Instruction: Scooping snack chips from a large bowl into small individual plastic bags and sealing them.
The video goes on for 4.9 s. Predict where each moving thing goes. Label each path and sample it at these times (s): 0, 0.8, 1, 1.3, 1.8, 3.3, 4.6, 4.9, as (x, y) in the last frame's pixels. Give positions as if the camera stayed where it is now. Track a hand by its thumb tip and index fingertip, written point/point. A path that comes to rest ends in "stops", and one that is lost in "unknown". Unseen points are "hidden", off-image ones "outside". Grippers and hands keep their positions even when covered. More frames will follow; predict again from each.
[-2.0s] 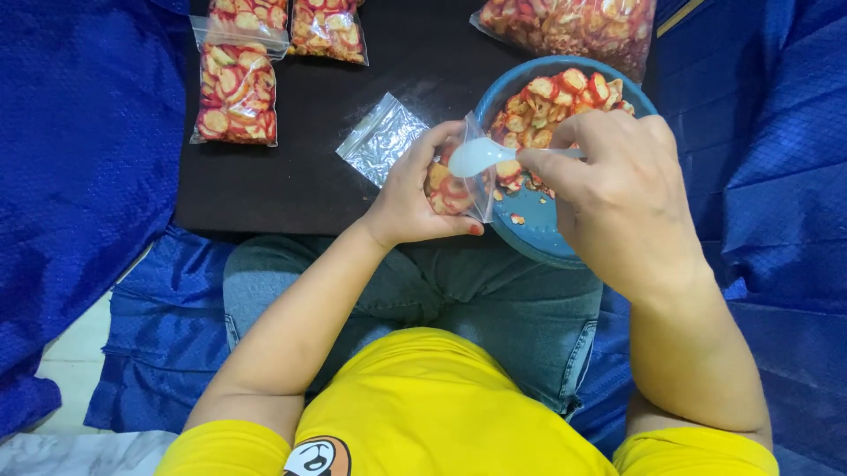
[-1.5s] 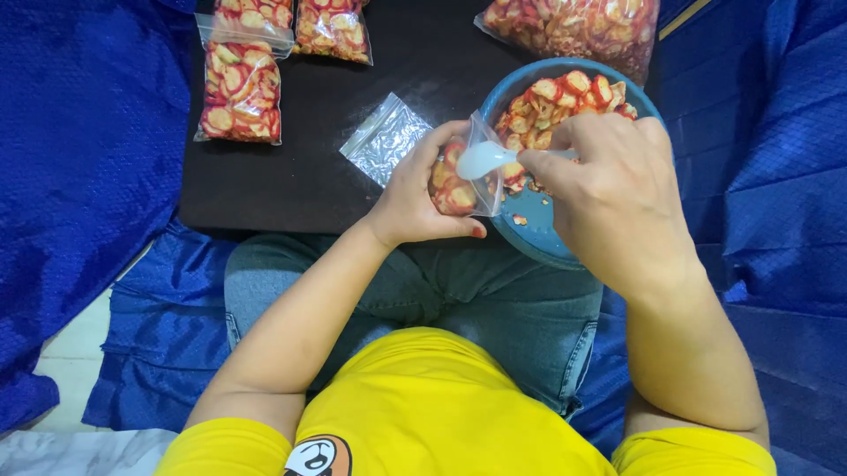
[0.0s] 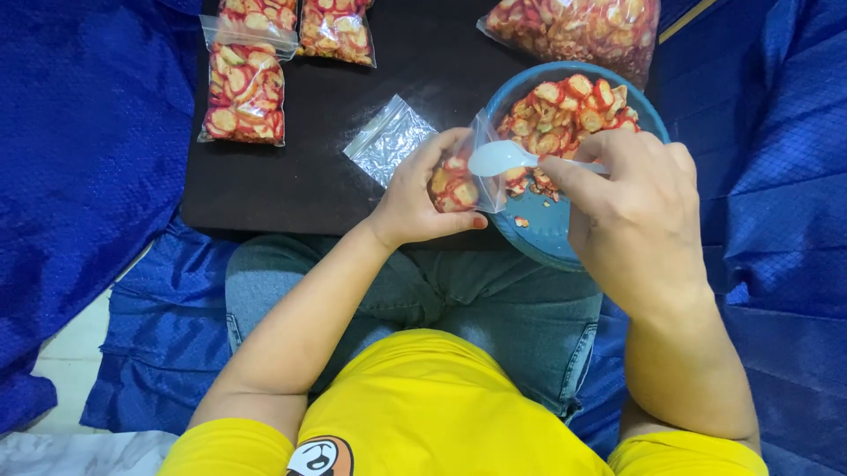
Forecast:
white plastic spoon: (525, 159) (518, 163) (509, 167) (507, 165) (527, 173) (506, 156) (551, 218) (564, 235)
small clear zip bag partly filled with chips: (464, 173) (466, 179) (466, 181) (464, 182) (466, 178) (441, 178) (428, 168) (420, 180)
left hand: (486, 225)/(470, 137) (485, 227)/(472, 142) (487, 228)/(473, 143) (482, 224)/(474, 143) (486, 238)/(471, 135) (461, 197)/(452, 130) (454, 202)/(441, 147) (450, 206)/(441, 162)
right hand: (571, 186)/(550, 159) (562, 190)/(540, 161) (552, 192)/(529, 168) (547, 189)/(527, 166) (586, 193)/(549, 168) (547, 158)/(524, 151) (587, 224)/(565, 223) (601, 239)/(581, 235)

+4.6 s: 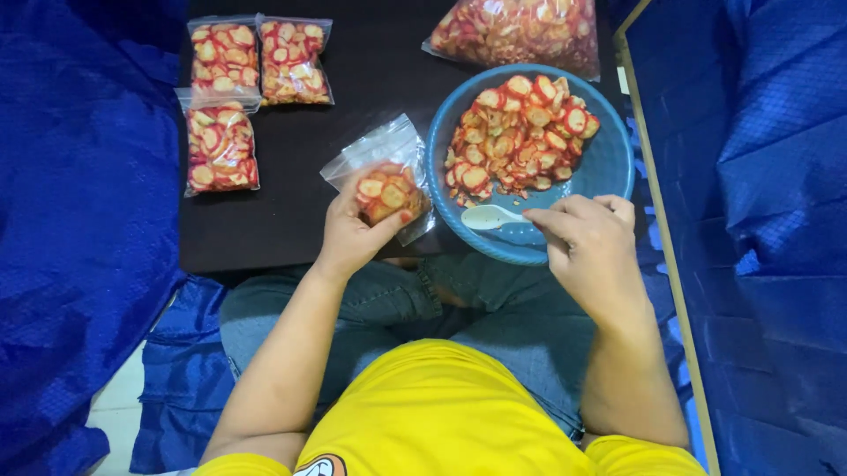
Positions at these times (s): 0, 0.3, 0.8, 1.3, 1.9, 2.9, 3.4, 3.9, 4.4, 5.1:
white plastic spoon: (511, 217) (530, 230) (525, 212) (523, 212) (506, 215) (491, 177) (447, 188) (443, 188) (508, 183) (506, 212)
small clear zip bag partly filled with chips: (384, 189) (378, 202) (358, 200) (366, 204) (387, 221) (402, 226) (399, 225) (396, 223) (385, 214) (413, 221)
left hand: (416, 217)/(392, 167) (412, 221)/(396, 181) (391, 215)/(363, 180) (397, 227)/(367, 189) (425, 248)/(394, 194) (435, 265)/(425, 210) (434, 264)/(407, 217) (428, 265)/(408, 210) (407, 238)/(381, 187) (445, 267)/(406, 187)
right hand: (547, 217)/(525, 220) (568, 229)/(547, 228) (556, 214)/(539, 207) (556, 216)/(537, 213) (540, 219)/(517, 214) (547, 191)/(522, 172) (511, 198)/(475, 181) (508, 192)/(473, 180) (562, 203)/(539, 179) (539, 214)/(521, 213)

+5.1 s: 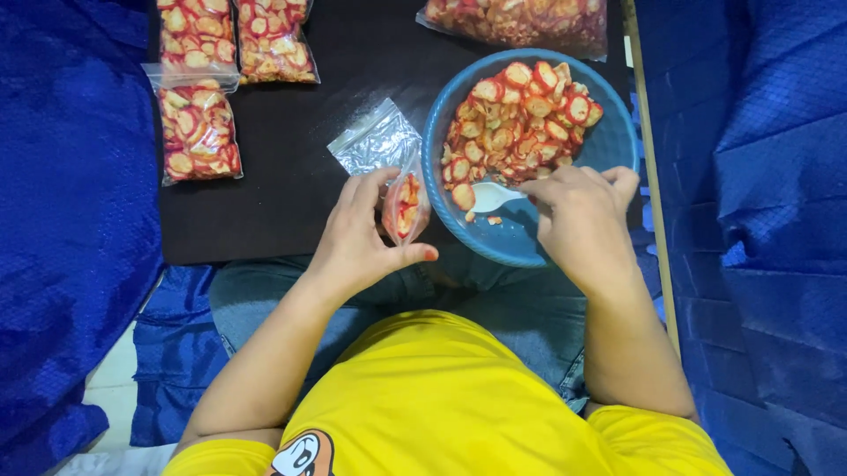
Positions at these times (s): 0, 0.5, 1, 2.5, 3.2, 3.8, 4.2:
white plastic spoon: (506, 194) (501, 194) (518, 183) (539, 160) (526, 201) (515, 182) (521, 190)
left hand: (438, 254)/(398, 167) (435, 271)/(437, 159) (445, 256)/(418, 166) (442, 255)/(412, 160) (433, 266)/(394, 150) stops
right hand: (541, 197)/(522, 196) (538, 195)/(519, 194) (546, 186)/(541, 183) (590, 181)/(572, 158) (572, 212)/(557, 210) (563, 215)/(538, 195) (571, 229)/(546, 204)

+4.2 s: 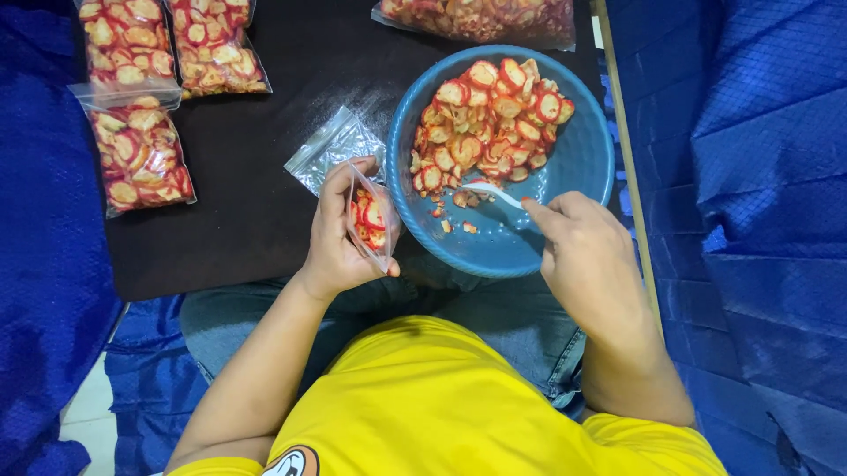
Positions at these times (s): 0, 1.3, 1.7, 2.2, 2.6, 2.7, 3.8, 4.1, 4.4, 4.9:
white plastic spoon: (499, 193) (548, 190) (532, 210) (550, 187) (532, 186) (520, 199) (499, 182) (486, 193) (475, 206) (465, 200)
right hand: (553, 230)/(525, 206) (601, 232)/(583, 201) (583, 241)/(563, 213) (595, 214)/(566, 198) (576, 214)/(546, 194) (564, 224)/(536, 206) (553, 206)/(524, 191) (542, 215)/(510, 201) (537, 217)/(501, 209) (517, 215)/(483, 206)

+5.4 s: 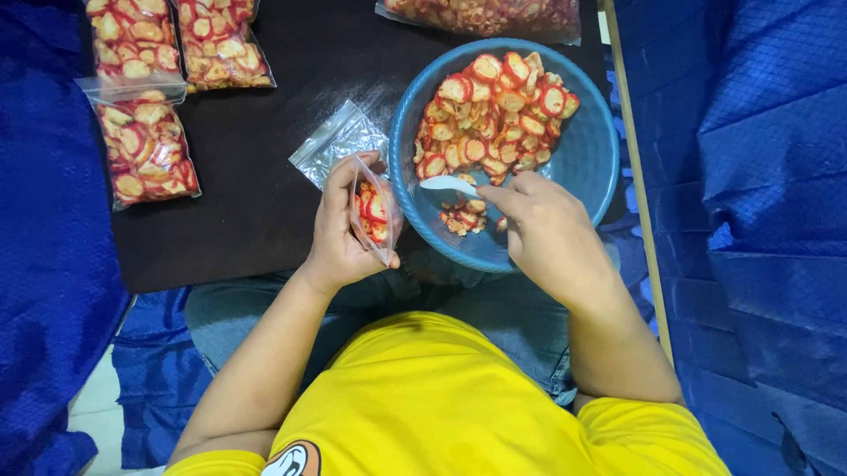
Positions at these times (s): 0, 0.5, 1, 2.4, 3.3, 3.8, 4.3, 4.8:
white plastic spoon: (461, 185) (477, 180) (471, 196) (488, 190) (515, 185) (527, 203) (537, 180) (530, 182)
left hand: (410, 267)/(367, 158) (411, 266)/(368, 157) (412, 269)/(368, 159) (413, 275)/(368, 160) (396, 271)/(368, 160) (389, 270)/(356, 161) (389, 267)/(356, 160) (394, 272)/(353, 161)
right hand: (511, 205)/(479, 191) (530, 202)/(498, 188) (531, 212)/(496, 200) (537, 191)/(510, 188) (571, 208)/(547, 183) (579, 223)/(554, 199) (585, 207)/(561, 181) (583, 185)/(553, 181)

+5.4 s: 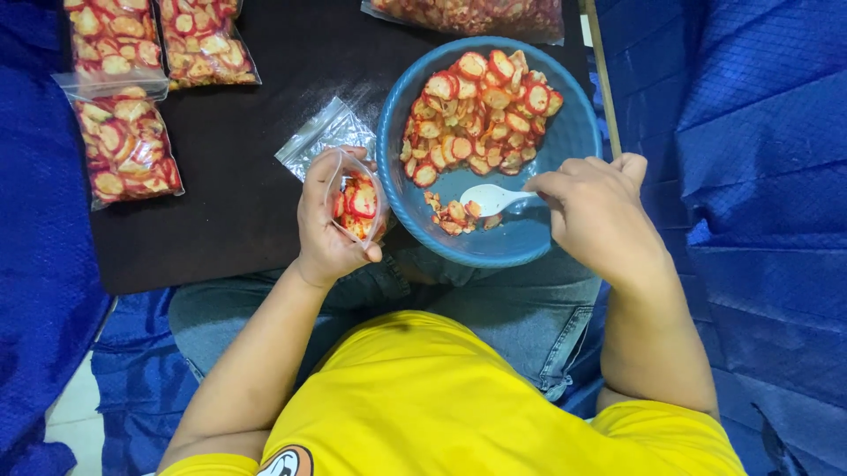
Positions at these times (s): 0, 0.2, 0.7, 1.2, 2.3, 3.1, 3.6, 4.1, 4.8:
white plastic spoon: (506, 197) (507, 193) (415, 163) (448, 161) (488, 188) (399, 137) (393, 199) (377, 173) (401, 176)
left hand: (384, 262)/(344, 154) (385, 264)/(345, 154) (393, 247)/(357, 150) (360, 242)/(341, 143) (400, 233)/(355, 140) (393, 235)/(355, 143) (399, 237)/(360, 145) (399, 244)/(357, 147) (396, 241)/(356, 139)
right hand: (548, 190)/(531, 192) (556, 185)/(536, 189) (487, 180)/(452, 154) (517, 173)/(485, 156) (526, 184)/(512, 186) (473, 146)/(438, 132) (424, 210)/(407, 195) (412, 189)/(394, 164) (456, 201)/(419, 175)

